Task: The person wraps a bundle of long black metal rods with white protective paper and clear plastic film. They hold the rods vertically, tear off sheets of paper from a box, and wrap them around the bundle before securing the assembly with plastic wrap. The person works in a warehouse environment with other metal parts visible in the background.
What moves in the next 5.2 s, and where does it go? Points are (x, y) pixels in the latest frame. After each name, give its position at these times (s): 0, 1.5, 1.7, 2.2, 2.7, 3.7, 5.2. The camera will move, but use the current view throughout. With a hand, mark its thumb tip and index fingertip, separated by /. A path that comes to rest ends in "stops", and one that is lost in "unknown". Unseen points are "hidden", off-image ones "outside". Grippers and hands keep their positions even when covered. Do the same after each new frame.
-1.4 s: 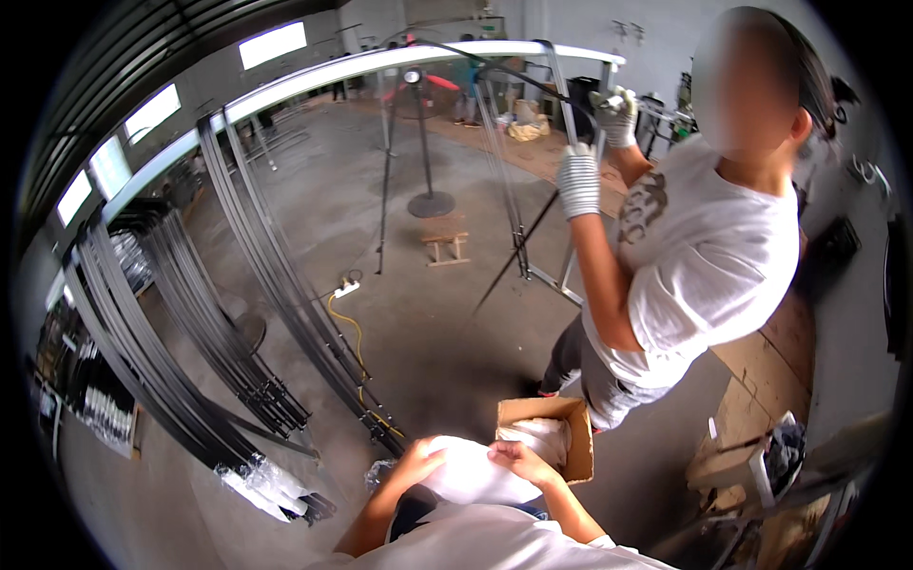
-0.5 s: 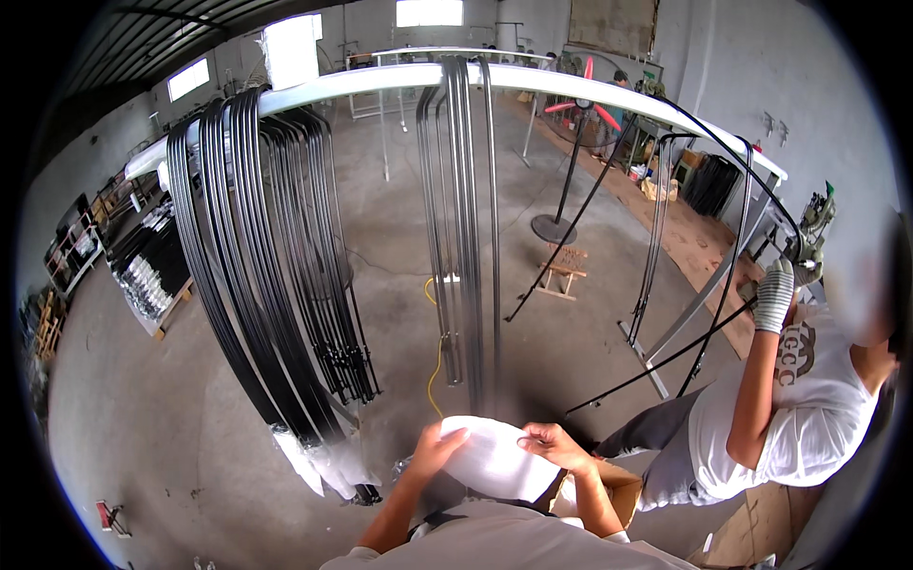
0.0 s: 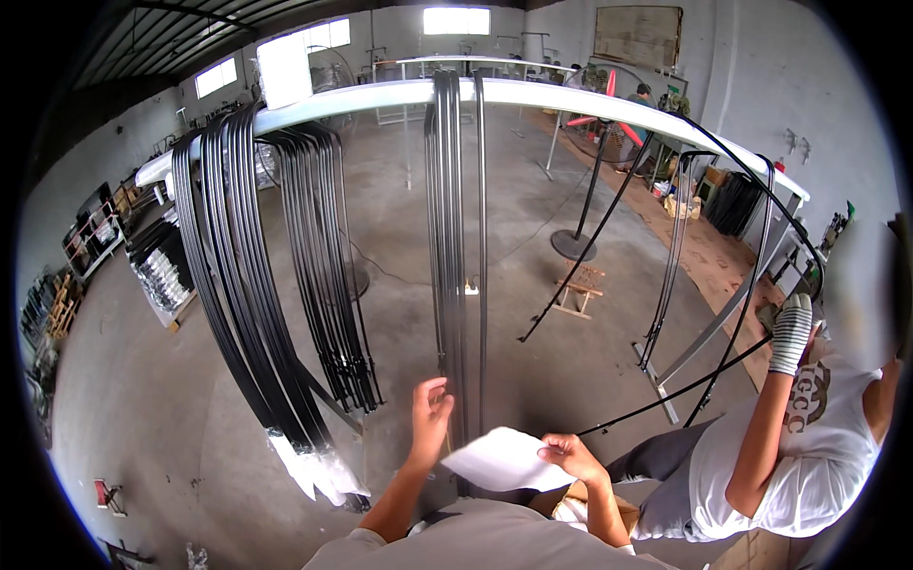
white protective paper sheet: (506, 462) (591, 381) (547, 362) (511, 363) (495, 387) (502, 455) (490, 486)
bundle of curved black metal rods: (451, 256) (469, 273) (461, 276) (459, 270) (441, 257) (470, 244) (454, 283)
single curved black metal rod: (806, 242) (662, 295) (639, 293) (533, 252) (510, 236) (499, 245) (479, 281)
left hand: (451, 397)/(444, 381) (467, 389)/(469, 385) (467, 388)/(469, 382) (471, 379)/(475, 373) (455, 380)/(455, 367) (499, 381)/(521, 370) (473, 418)/(484, 409)
right hand: (539, 452)/(542, 454) (599, 366)/(609, 370) (566, 354)/(579, 362) (499, 325)/(511, 335) (481, 336)/(484, 333) (500, 439)/(502, 434) (488, 462)/(489, 462)

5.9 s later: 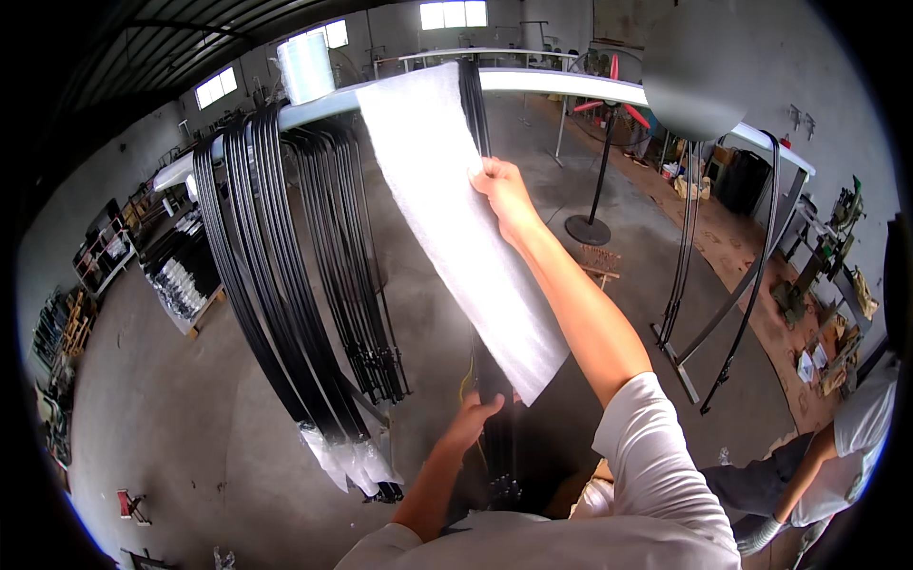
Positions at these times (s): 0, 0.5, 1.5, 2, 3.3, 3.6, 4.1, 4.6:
white protective paper sheet: (454, 228) (561, 324) (517, 497) (499, 511) (498, 501) (475, 496) (480, 473) (503, 472)
bundle of curved black metal rods: (494, 378) (487, 378) (480, 407) (479, 419) (463, 398) (473, 361) (460, 270) (454, 268)
single curved black metal rod: (486, 142) (507, 366) (527, 411) (504, 421) (520, 408) (504, 375) (508, 293) (533, 283)
left hand: (502, 396)/(510, 389) (504, 409)/(509, 397) (498, 446)/(506, 440) (497, 449)/(510, 446) (473, 475)/(478, 464) (466, 464)/(468, 449) (483, 469)/(485, 456) (489, 474)/(492, 469)
right hand: (468, 171)/(465, 183) (542, 218)/(524, 212) (526, 480)/(521, 471) (499, 494)/(498, 493) (518, 489)/(519, 484) (488, 480)/(488, 479) (500, 451)/(502, 452) (530, 443)/(532, 450)

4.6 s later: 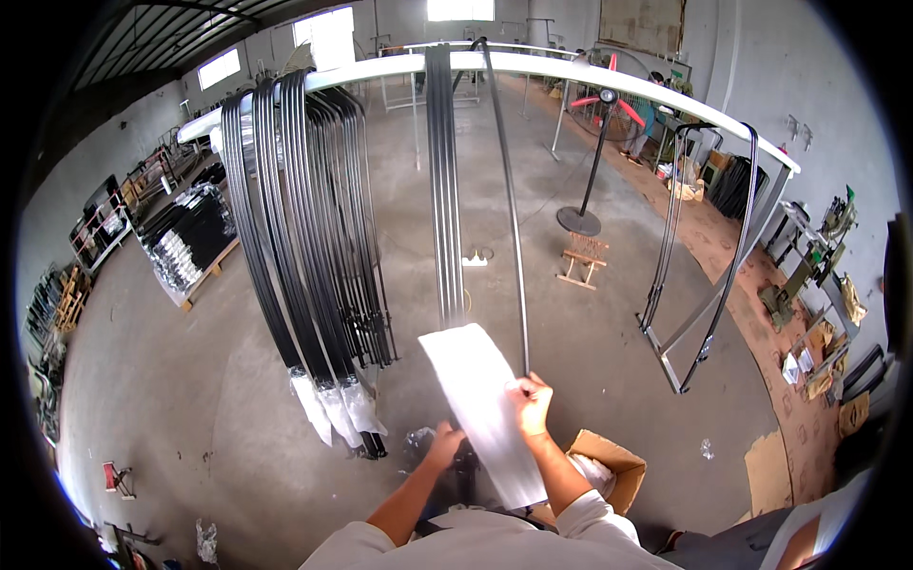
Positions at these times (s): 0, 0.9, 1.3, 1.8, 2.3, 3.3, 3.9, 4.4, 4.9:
white protective paper sheet: (484, 413) (479, 413) (462, 437) (543, 499) (518, 490) (491, 500) (500, 494) (491, 501) (475, 498)
bundle of curved black metal rods: (447, 228) (455, 236) (459, 287) (488, 378) (479, 399) (457, 408) (454, 407) (457, 402) (482, 338)
single curved black metal rod: (515, 235) (504, 244) (495, 303) (509, 376) (494, 395) (480, 406) (477, 404) (474, 399) (502, 329)
left hand: (471, 426)/(474, 422) (482, 429)/(486, 417) (476, 414)/(477, 402) (504, 409)/(521, 407) (489, 436)/(505, 416) (454, 493)/(462, 457) (440, 480)/(450, 466) (441, 464)/(455, 454) (474, 482)/(476, 466)
right hand: (510, 385)/(511, 393) (500, 385)/(501, 385) (486, 418)/(487, 417) (559, 475)/(564, 473) (503, 471)/(509, 467) (483, 470)/(481, 468) (479, 470)/(475, 467) (475, 474)/(470, 465) (493, 468)/(490, 451)

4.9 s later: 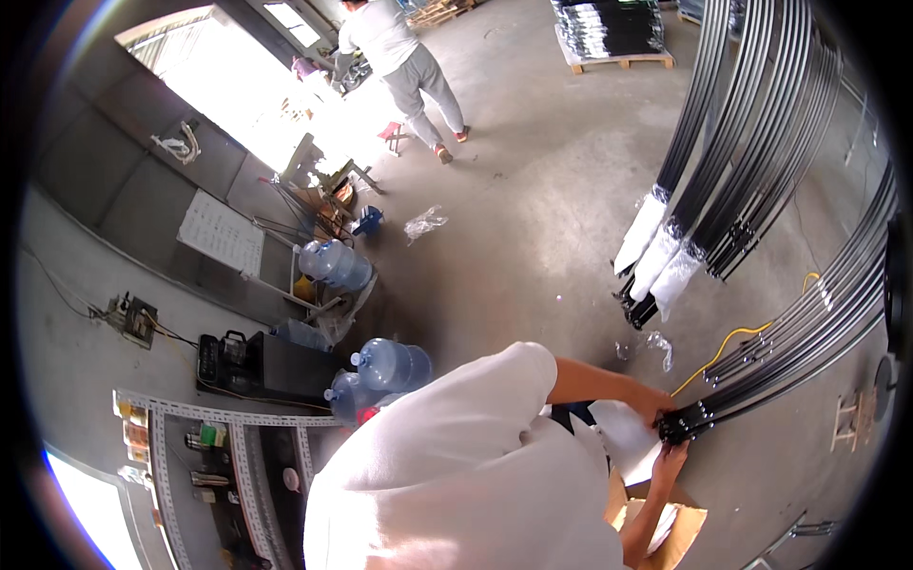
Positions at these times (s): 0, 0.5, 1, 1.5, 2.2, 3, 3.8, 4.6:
white protective paper sheet: (628, 439) (653, 471) (658, 460) (656, 458) (676, 445) (683, 432) (671, 426) (678, 437)
bundle of curved black metal rods: (792, 359) (806, 349) (737, 374) (727, 378) (800, 358) (764, 366) (746, 364) (776, 362)
single curved black metal rod: (806, 376) (821, 364) (751, 387) (737, 391) (816, 367) (779, 376) (758, 377) (784, 375)
left hand: (647, 432)/(665, 425) (657, 433)/(672, 426) (658, 415)/(667, 412) (660, 412)/(664, 406) (678, 414)/(693, 408) (690, 379)/(694, 378) (706, 390)/(712, 393) (704, 400)/(698, 412)
right hand: (665, 442)/(683, 431) (664, 446)/(675, 433) (673, 433)/(674, 429) (674, 431)/(678, 424) (706, 435)/(706, 417) (709, 419)/(710, 417) (694, 414)/(698, 411) (702, 424)/(703, 425)

